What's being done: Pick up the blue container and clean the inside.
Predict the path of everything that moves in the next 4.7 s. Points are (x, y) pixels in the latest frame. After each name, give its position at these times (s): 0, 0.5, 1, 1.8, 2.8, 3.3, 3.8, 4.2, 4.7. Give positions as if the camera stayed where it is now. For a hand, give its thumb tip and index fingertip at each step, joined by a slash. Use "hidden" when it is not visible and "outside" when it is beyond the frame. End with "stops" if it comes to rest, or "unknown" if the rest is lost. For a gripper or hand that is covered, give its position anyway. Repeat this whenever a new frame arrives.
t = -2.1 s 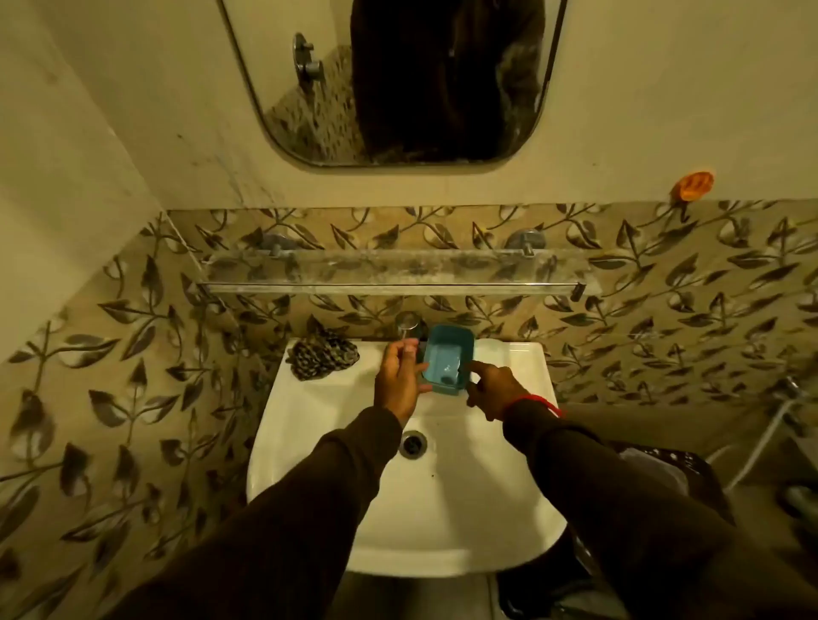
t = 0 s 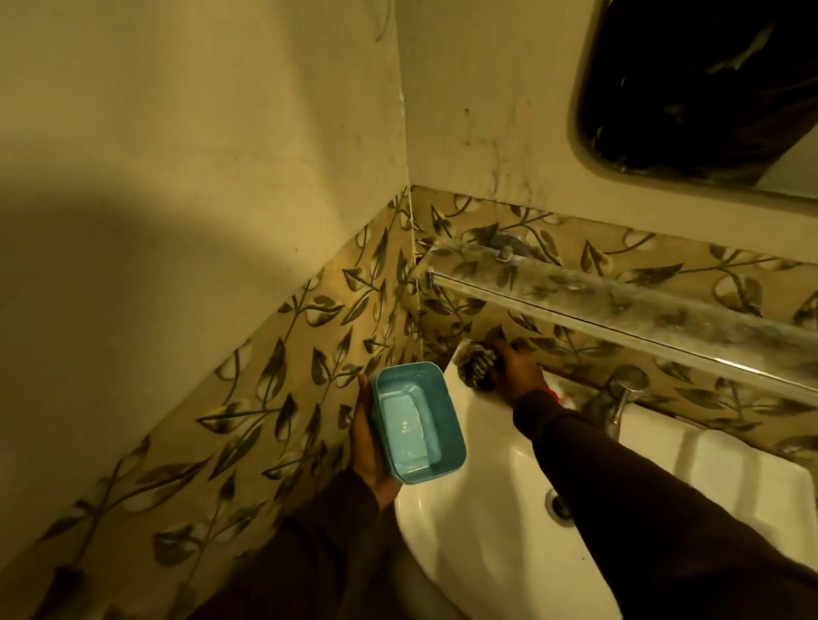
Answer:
blue plastic container: (419, 422) (496, 423) (594, 428) (624, 420) (643, 400) (659, 408) (675, 403) (675, 413) (643, 383)
checkered cloth: (479, 366) (505, 401) (590, 374) (615, 371) (646, 413) (667, 420) (667, 407) (670, 442) (636, 389)
left hand: (370, 383)/(398, 391) (458, 381)/(518, 380) (544, 371)/(618, 380) (578, 350)/(659, 369) (584, 334)/(679, 358) (611, 340)/(691, 363) (633, 330)/(722, 355) (619, 331)/(698, 357) (595, 314)/(676, 330)
right hand: (488, 365)/(490, 340) (524, 428)/(523, 391) (601, 399)/(614, 379) (629, 393)/(630, 378) (659, 460)/(649, 439) (673, 422)/(686, 390) (694, 384)/(691, 356) (676, 449)/(681, 413) (647, 419)/(629, 346)

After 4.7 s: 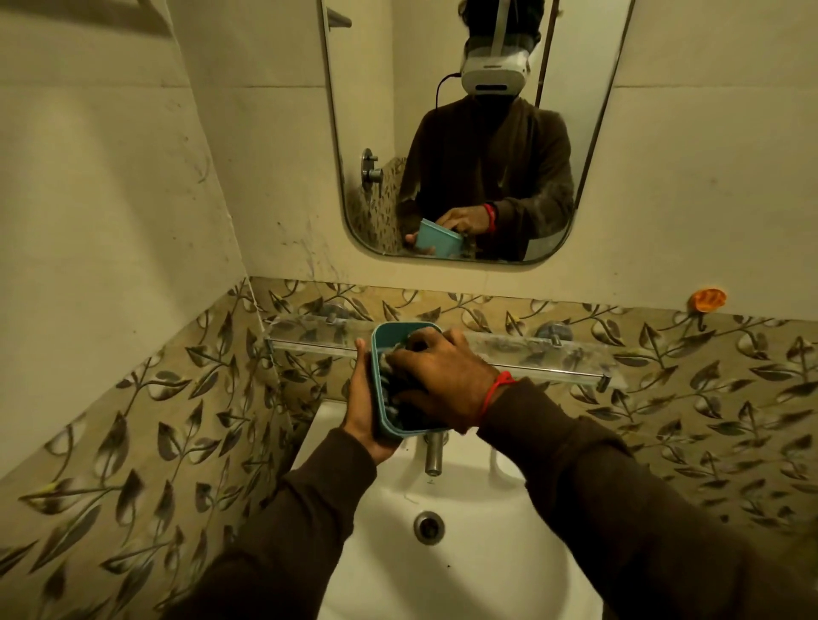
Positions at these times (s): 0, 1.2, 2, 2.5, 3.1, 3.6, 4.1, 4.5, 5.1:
blue plastic container: (405, 380) (409, 380) (404, 374) (406, 376) (426, 367) (420, 358) (411, 365) (399, 351) (397, 351)
checkered cloth: (401, 385) (400, 405) (391, 347) (399, 401) (415, 325) (427, 352) (404, 394) (401, 340) (388, 367)
left hand: (365, 340)/(419, 343) (361, 334)/(422, 348) (361, 344)/(419, 342) (363, 325)/(420, 342) (378, 316)/(434, 327) (371, 307)/(430, 323) (359, 313)/(421, 331) (349, 315)/(413, 313) (362, 325)/(413, 328)
right hand: (392, 394)/(381, 354) (391, 400)/(404, 398) (383, 354)/(383, 335) (397, 418)/(384, 405) (417, 364)/(399, 326) (428, 379)/(415, 351) (399, 393)/(379, 370) (392, 326)/(386, 326) (391, 378)/(362, 350)

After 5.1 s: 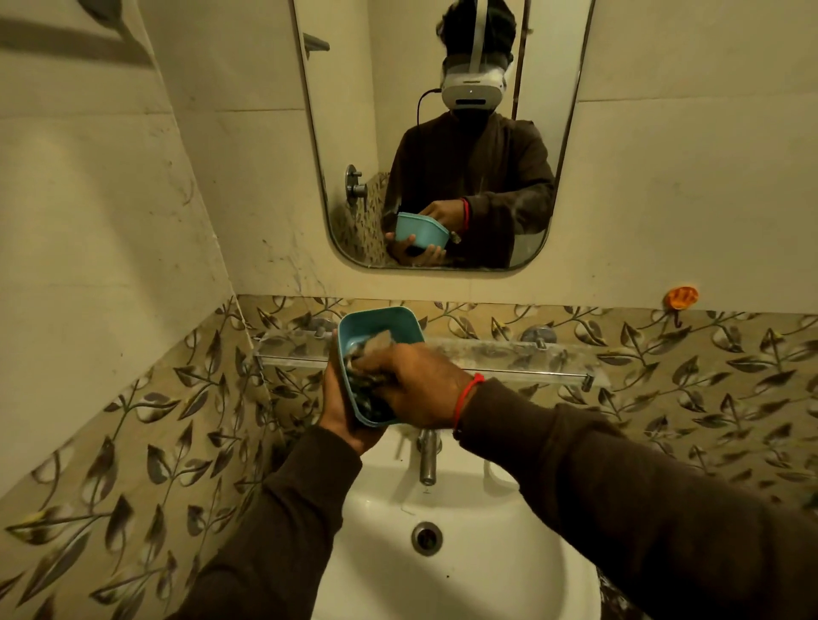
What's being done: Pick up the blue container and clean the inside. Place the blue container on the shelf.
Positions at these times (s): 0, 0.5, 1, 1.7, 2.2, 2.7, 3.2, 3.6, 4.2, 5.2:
blue plastic container: (381, 363) (400, 381) (409, 376) (407, 370) (403, 370) (414, 388) (407, 367) (394, 355) (350, 341) (344, 316)
checkered cloth: (372, 378) (382, 398) (400, 345) (404, 392) (395, 330) (430, 396) (418, 369) (410, 386) (412, 325) (424, 404)
left hand: (345, 339)/(396, 339) (360, 341)/(417, 358) (369, 324)/(419, 335) (355, 329)/(420, 338) (351, 320)/(413, 322) (382, 340)/(436, 355) (360, 315)/(419, 327) (342, 306)/(405, 324) (304, 313)/(351, 309) (305, 294)/(309, 290)
right hand: (374, 389)/(345, 364) (388, 419)/(367, 407) (405, 362)/(388, 333) (401, 381)/(384, 373) (389, 325)/(394, 304) (415, 365)/(396, 357) (409, 358)/(397, 328) (403, 401)/(387, 358) (435, 315)/(410, 297) (426, 346)/(410, 364)

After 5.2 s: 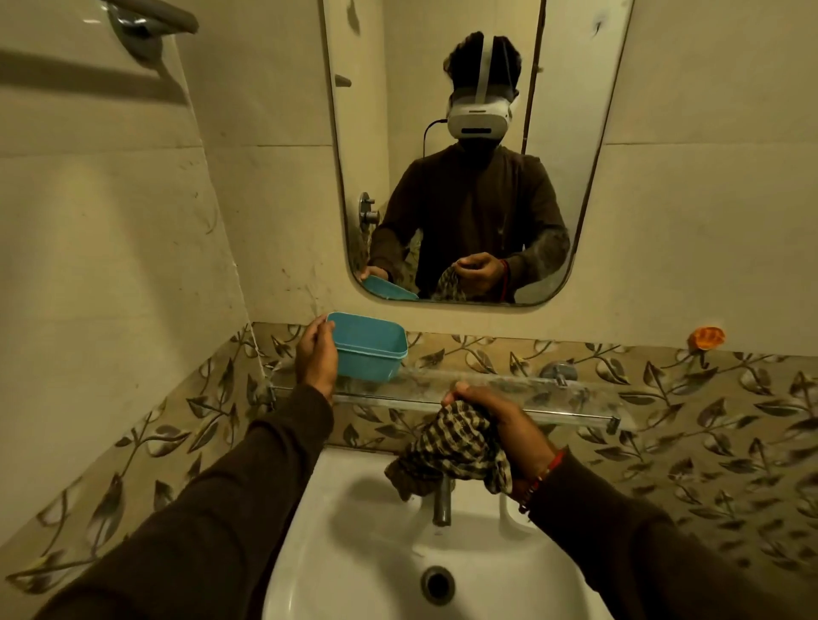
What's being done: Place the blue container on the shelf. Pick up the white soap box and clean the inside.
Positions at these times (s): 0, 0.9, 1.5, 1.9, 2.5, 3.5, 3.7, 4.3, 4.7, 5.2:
blue plastic container: (366, 346) (362, 364) stops
white soap box: (520, 511) (520, 511) (520, 511) (520, 511) (531, 484) (501, 489) (486, 478) (505, 462) (489, 444) (502, 460)
checkered cloth: (454, 447) (483, 448) (548, 490) (585, 498) (586, 487) (496, 445) (481, 486) (501, 418) (493, 488) (508, 420)
left hand: (328, 324)/(331, 320) (403, 393)/(413, 390) (519, 474)/(536, 468) (504, 494)/(496, 486) (514, 490)/(513, 486) (475, 437)/(515, 443) (462, 436)/(506, 447) (476, 410)/(522, 414) (459, 414)/(504, 424) (477, 404)/(523, 414)
right hand: (456, 386)/(439, 404) (485, 445)/(478, 409) (562, 476)/(561, 454) (593, 511)/(594, 484) (578, 492)/(591, 473) (503, 458)/(502, 430) (484, 482)/(469, 458) (502, 430)/(513, 401) (503, 498)/(488, 469) (502, 423)/(513, 398)

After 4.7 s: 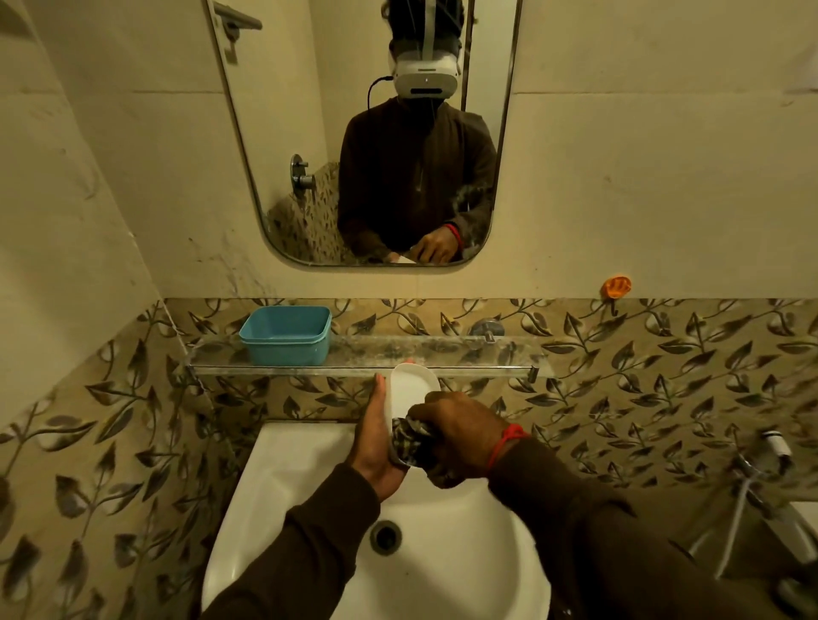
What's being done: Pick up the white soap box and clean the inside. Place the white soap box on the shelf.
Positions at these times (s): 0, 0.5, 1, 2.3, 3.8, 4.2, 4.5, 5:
white soap box: (412, 403) (422, 416) (400, 386) (412, 380) (373, 348) (377, 344) (398, 335) (408, 340)
checkered cloth: (415, 444) (427, 378) (418, 428) (414, 421) (438, 372) (438, 388) (444, 371) (456, 365)
left hand: (383, 377)/(429, 382) (400, 365)/(446, 371) (369, 354)/(398, 342) (383, 352)/(436, 360) (344, 340)/(340, 327) (346, 341)/(337, 326) (375, 336)/(367, 314) (388, 319)/(366, 306)
right hand: (424, 451)/(411, 426) (422, 381)/(432, 356) (409, 432)/(410, 415) (407, 416)/(405, 404) (441, 351)/(434, 335) (440, 359)/(437, 341) (442, 351)/(441, 340) (457, 338)/(457, 327)

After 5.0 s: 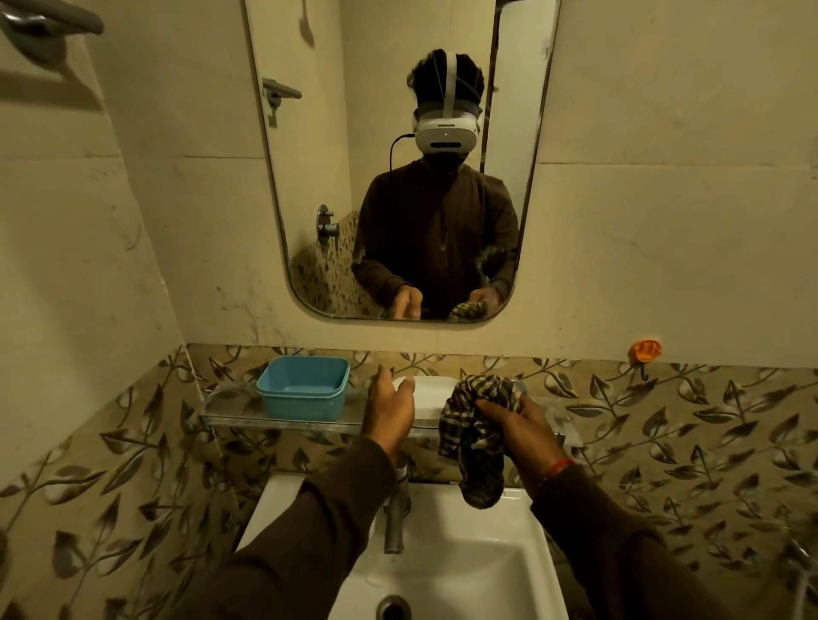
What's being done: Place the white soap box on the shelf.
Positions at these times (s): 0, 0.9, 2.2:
checkered cloth: (478, 430) (422, 482) (295, 484)
left hand: (408, 377)/(386, 361) (399, 460)/(402, 458) (293, 484)/(283, 480)
right hand: (480, 401)/(480, 388) (431, 462)/(422, 458) (307, 495)/(319, 473)

